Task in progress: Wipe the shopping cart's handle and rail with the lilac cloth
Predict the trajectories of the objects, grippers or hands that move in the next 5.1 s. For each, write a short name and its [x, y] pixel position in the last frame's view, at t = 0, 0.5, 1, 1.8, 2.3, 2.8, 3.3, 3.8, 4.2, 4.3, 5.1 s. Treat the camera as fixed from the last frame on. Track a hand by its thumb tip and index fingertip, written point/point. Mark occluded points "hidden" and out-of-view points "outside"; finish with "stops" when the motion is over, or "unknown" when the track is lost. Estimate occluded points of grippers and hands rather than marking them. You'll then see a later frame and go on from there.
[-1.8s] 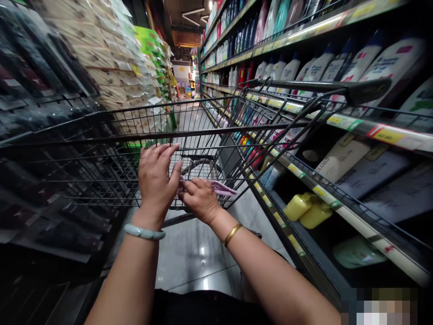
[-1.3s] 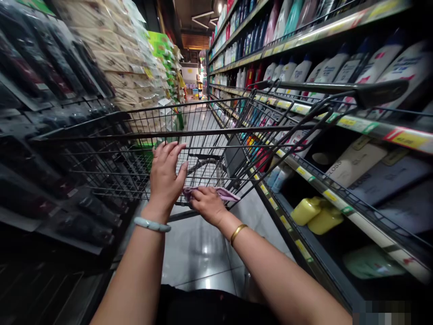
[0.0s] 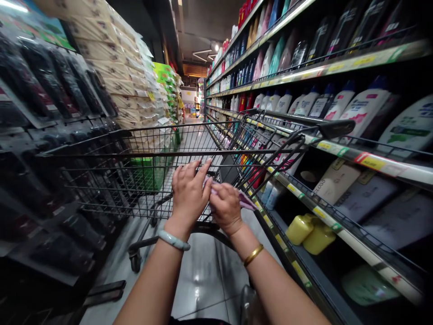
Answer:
lilac cloth: [230, 193] [241, 169] [237, 175] [235, 181] [244, 171] [320, 122] [273, 159] [325, 149] [273, 164] [260, 170] [246, 212]
dark wire shopping cart: [183, 172] [186, 171] [188, 170] [195, 178] [198, 173] [166, 180] [168, 183] [163, 186] [170, 190] [166, 189] [160, 196]
left hand: [210, 178]/[210, 161] [204, 175]/[204, 164] [200, 171]/[199, 165] [230, 168]/[228, 148] [228, 166]/[224, 158] [224, 160]/[217, 165] [250, 165]/[240, 168] [256, 167]/[240, 171] [247, 166]/[240, 166] [246, 166]/[239, 167] [247, 168]/[236, 171]
right hand: [213, 195]/[208, 194] [236, 176]/[231, 175] [236, 179]/[231, 179] [231, 189]/[227, 191] [240, 182]/[237, 184] [296, 149]/[302, 148] [272, 174]/[267, 174] [305, 163]/[308, 157] [260, 186]/[260, 181] [254, 192]/[252, 187] [214, 225]/[206, 219]

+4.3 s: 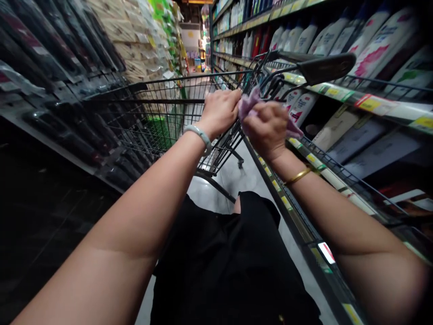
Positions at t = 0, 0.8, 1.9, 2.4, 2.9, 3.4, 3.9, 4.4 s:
lilac cloth: [254, 107] [242, 143] [218, 173] [223, 166] [221, 149] [252, 121] [277, 113] [246, 86]
dark wire shopping cart: [186, 122] [183, 126] [206, 123] [212, 117] [220, 104] [233, 89] [225, 85] [222, 81]
left hand: [243, 103]/[239, 107] [243, 103]/[236, 110] [240, 99]/[228, 115] [232, 107]/[214, 115] [222, 102]/[208, 115] [238, 87]/[234, 85] [242, 91]/[227, 92] [229, 94]/[218, 93]
right hand: [247, 122]/[247, 123] [219, 151]/[214, 149] [204, 180]/[205, 182] [207, 175]/[208, 177] [216, 157]/[215, 160] [251, 125]/[253, 119] [294, 98]/[302, 98] [244, 94]/[256, 74]

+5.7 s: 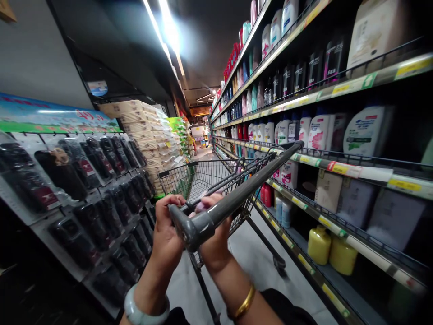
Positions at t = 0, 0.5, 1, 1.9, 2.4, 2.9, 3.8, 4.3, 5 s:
lilac cloth: [202, 207] [209, 200] [205, 223] [208, 220] [198, 213] [191, 219] [191, 220] [198, 228] [195, 209]
dark wire shopping cart: [213, 194] [226, 194] [225, 196] [223, 199] [211, 194] [204, 198] [197, 199] [201, 201] [201, 199]
left hand: [191, 215]/[179, 204] [195, 206]/[183, 198] unknown
right hand: [200, 213]/[204, 199] [199, 217]/[207, 199] [202, 218]/[205, 201] [208, 217]/[212, 209] [197, 210]/[197, 204] [192, 220]/[193, 213] [193, 222]/[191, 215] [199, 234]/[193, 231] [199, 202]/[194, 198]

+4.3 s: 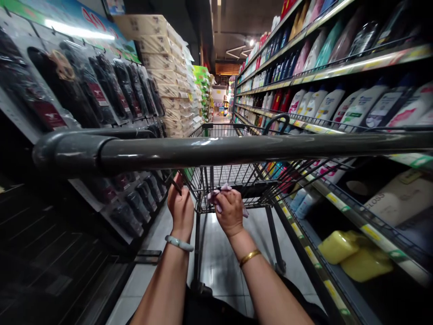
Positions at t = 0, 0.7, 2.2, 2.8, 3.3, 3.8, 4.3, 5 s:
lilac cloth: [219, 197] [238, 177] [261, 182] [254, 178] [276, 176] [252, 153] [241, 154] [238, 138]
dark wire shopping cart: [230, 169] [242, 165] [240, 167] [235, 164] [240, 159] [266, 186] [246, 202] [239, 212]
left hand: [184, 187]/[181, 173] [224, 198]/[209, 184] [231, 193]/[226, 176] [230, 194]/[223, 175] [225, 190]/[225, 171] [216, 54]/[203, 105] [192, 117]/[185, 149] [199, 117]/[192, 143]
right hand: [219, 204]/[214, 199] [243, 169]/[240, 161] [262, 184]/[266, 180] [252, 180]/[254, 179] [273, 182]/[279, 173] [253, 99]/[244, 96] [214, 98]/[208, 106] [249, 112]/[247, 112]

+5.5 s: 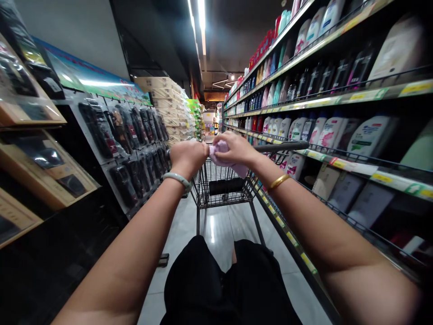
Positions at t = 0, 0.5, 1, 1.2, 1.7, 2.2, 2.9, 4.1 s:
lilac cloth: [223, 154] [210, 149] [213, 151] [218, 148] [223, 149] [230, 149] [260, 148] [223, 150]
left hand: [203, 143]/[197, 153] [192, 143]/[186, 152] [190, 144]/[184, 152] [204, 136]/[198, 143] [219, 137]/[207, 147] [216, 138]/[206, 148] [217, 138]/[206, 149] [208, 139]/[198, 147]
right hand: [218, 152]/[216, 144] [211, 156]/[209, 145] [212, 155]/[209, 144] [216, 153]/[215, 142] [224, 149]/[222, 141] [228, 152]/[225, 142] [255, 154]/[254, 142] [224, 149]/[224, 140]

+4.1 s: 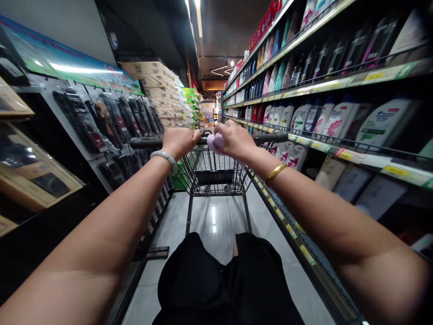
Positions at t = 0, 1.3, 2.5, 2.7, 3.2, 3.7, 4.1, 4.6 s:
lilac cloth: [216, 143] [244, 143] [239, 147] [247, 148] [241, 146] [221, 148] [217, 152] [225, 152]
dark wire shopping cart: [216, 168] [212, 165] [209, 166] [208, 166] [207, 167] [206, 168] [204, 169] [203, 171]
left hand: [200, 130]/[190, 140] [213, 132]/[208, 143] [220, 135]/[216, 147] [218, 135]/[215, 147] [214, 136]/[211, 148] [208, 137]/[205, 149] [197, 137]/[194, 151] [195, 138]/[192, 151]
right hand: [218, 141]/[217, 132] [236, 145]/[242, 134] [240, 147]/[236, 139] [244, 152]/[236, 143] [239, 148]/[234, 139] [226, 148]/[222, 145] [209, 147]/[207, 141] [215, 138]/[211, 130]

